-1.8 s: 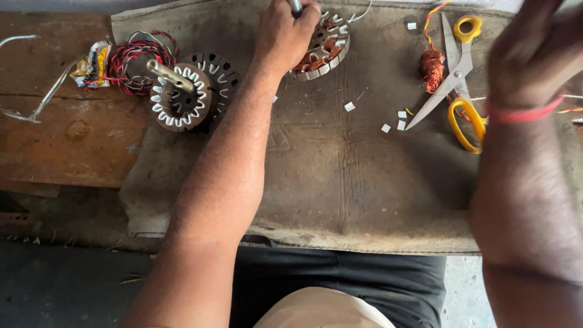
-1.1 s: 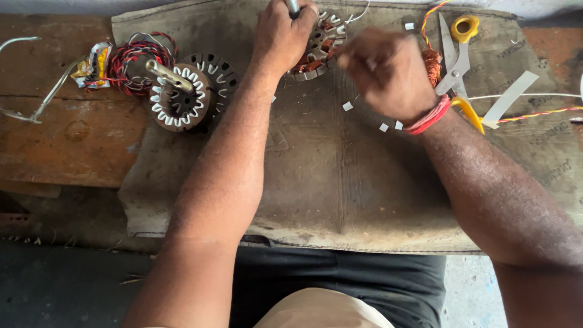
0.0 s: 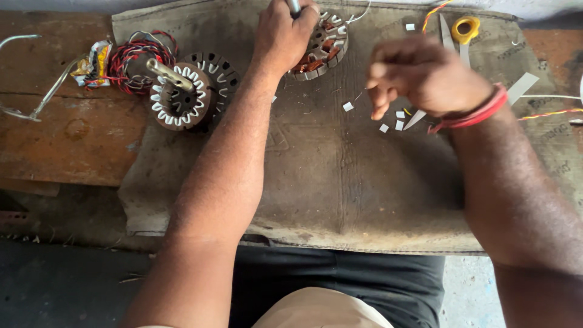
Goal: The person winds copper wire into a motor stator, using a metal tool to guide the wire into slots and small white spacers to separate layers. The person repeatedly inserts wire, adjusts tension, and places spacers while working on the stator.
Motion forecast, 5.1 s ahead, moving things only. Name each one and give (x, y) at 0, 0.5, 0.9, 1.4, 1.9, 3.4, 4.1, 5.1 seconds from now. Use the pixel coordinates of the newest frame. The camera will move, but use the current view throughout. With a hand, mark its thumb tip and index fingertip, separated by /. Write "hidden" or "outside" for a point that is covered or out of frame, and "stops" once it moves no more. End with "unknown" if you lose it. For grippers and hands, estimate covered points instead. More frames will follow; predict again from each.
right hand: (378, 66)/(378, 85) outside/(479, 0) outside/(522, 13) (348, 62)/(360, 58) (363, 93)/(350, 94) (533, 6)/outside (355, 52)/(360, 52) (372, 60)/(363, 66)

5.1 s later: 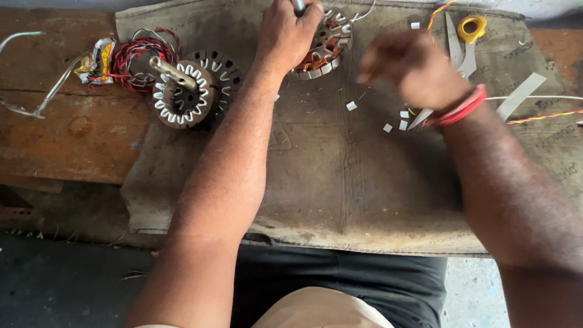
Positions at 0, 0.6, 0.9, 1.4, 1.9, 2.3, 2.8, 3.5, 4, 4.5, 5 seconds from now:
right hand: (375, 59)/(367, 65) (372, 75)/(367, 94) (356, 83)/(354, 108) (430, 40)/(423, 50) unknown

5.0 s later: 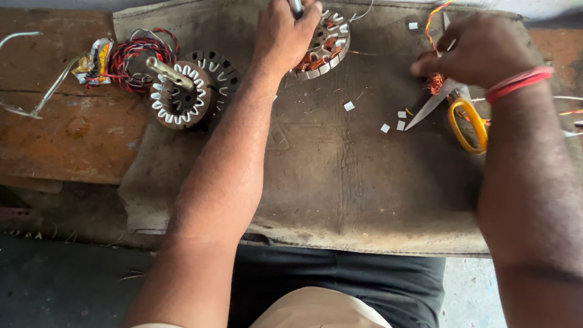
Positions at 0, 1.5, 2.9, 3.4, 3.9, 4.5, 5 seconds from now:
copper wire bundle: (433, 72) (359, 7) (369, 7) (388, 27) (378, 8) (379, 14) (376, 18)
left hand: (316, 7)/(296, 1) (377, 10)/outside (376, 14)/(369, 1) (385, 38)/(394, 12) (379, 17)/outside (384, 24)/(383, 8) (386, 23)/(383, 6)
right hand: (423, 69)/(445, 49) (465, 1)/outside (366, 60)/(359, 31) (408, 37)/(410, 43) (393, 59)/(402, 67) (400, 44)/(402, 51) (396, 42)/(398, 52)

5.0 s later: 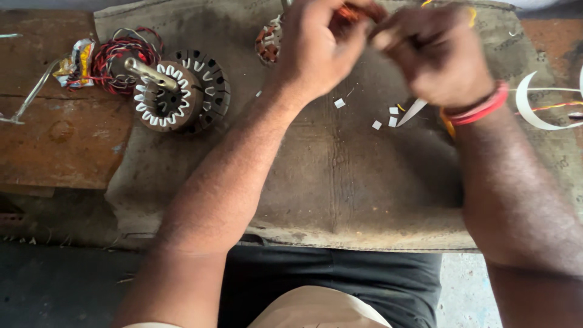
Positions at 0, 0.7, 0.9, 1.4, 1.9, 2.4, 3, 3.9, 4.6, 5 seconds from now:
copper wire bundle: (353, 14) (391, 52) (369, 2) (360, 3) (361, 2) (362, 1) (359, 18) outside (363, 20) (357, 6)
left hand: (373, 17)/outside (372, 43)/(374, 26) (361, 4)/outside (367, 1)/outside outside outside (373, 20)/(370, 12) outside (378, 27)/(374, 19) (365, 6)/(362, 1)
right hand: (384, 37)/(387, 47) (392, 18)/(395, 37) (374, 49)/(383, 57) (373, 56)/(383, 67) (376, 46)/(381, 56) (377, 49)/(380, 56) (383, 39)/(386, 43) (374, 54)/(377, 55) (398, 31)/(399, 43) (377, 47)/(386, 56)

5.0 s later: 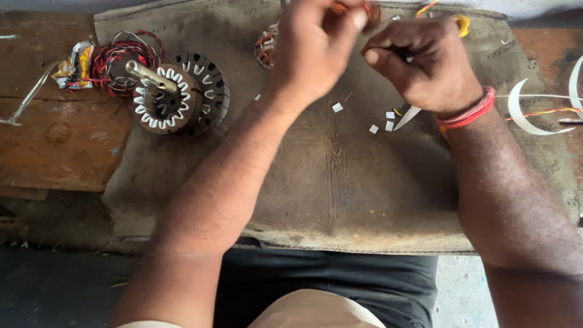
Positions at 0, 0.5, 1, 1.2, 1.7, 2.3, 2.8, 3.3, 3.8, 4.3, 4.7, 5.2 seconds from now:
copper wire bundle: (355, 13) (365, 71) (389, 20) (396, 17) (368, 27) (387, 72) (382, 90) (383, 95) (385, 101) (388, 110) stops
copper-wound stator with metal shaft: (283, 43) (283, 43) (283, 43) (283, 43) (283, 43) (302, 42) stops
left hand: (362, 13)/(360, 8) (368, 55)/(367, 49) (372, 39)/(364, 35) (373, 23)/(363, 4) (372, 33)/(372, 5) (316, 12)/outside (313, 21)/(287, 15) (315, 20)/(287, 10) (317, 25)/(290, 7) (313, 18)/(287, 12) (304, 6)/(288, 13) (305, 7)/(288, 10)
right hand: (374, 53)/(382, 61) (381, 42)/(389, 44) (400, 28)/(385, 8) (397, 38)/(399, 7) (370, 55)/(372, 9) (379, 50)/(388, 17) (381, 89)/(388, 81) (345, 73)/(352, 50) (336, 75)/(333, 69) (364, 92)/(353, 94) (414, 42)/(404, 36) (345, 51)/(350, 47)

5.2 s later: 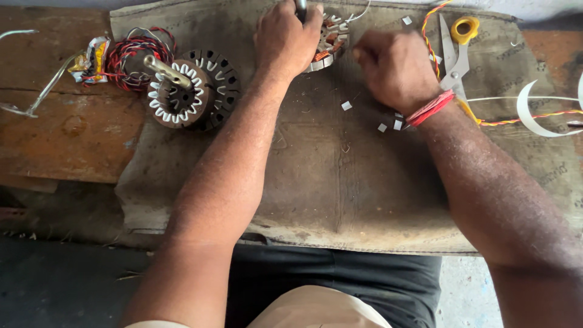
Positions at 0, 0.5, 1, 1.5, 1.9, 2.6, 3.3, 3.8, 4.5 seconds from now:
right hand: (357, 49)/(361, 46) (355, 86)/(353, 90) (370, 52)/(370, 69) (425, 26)/(415, 46) (407, 43)/(401, 63) (344, 70)/(348, 58) (400, 49)/(391, 42) unknown

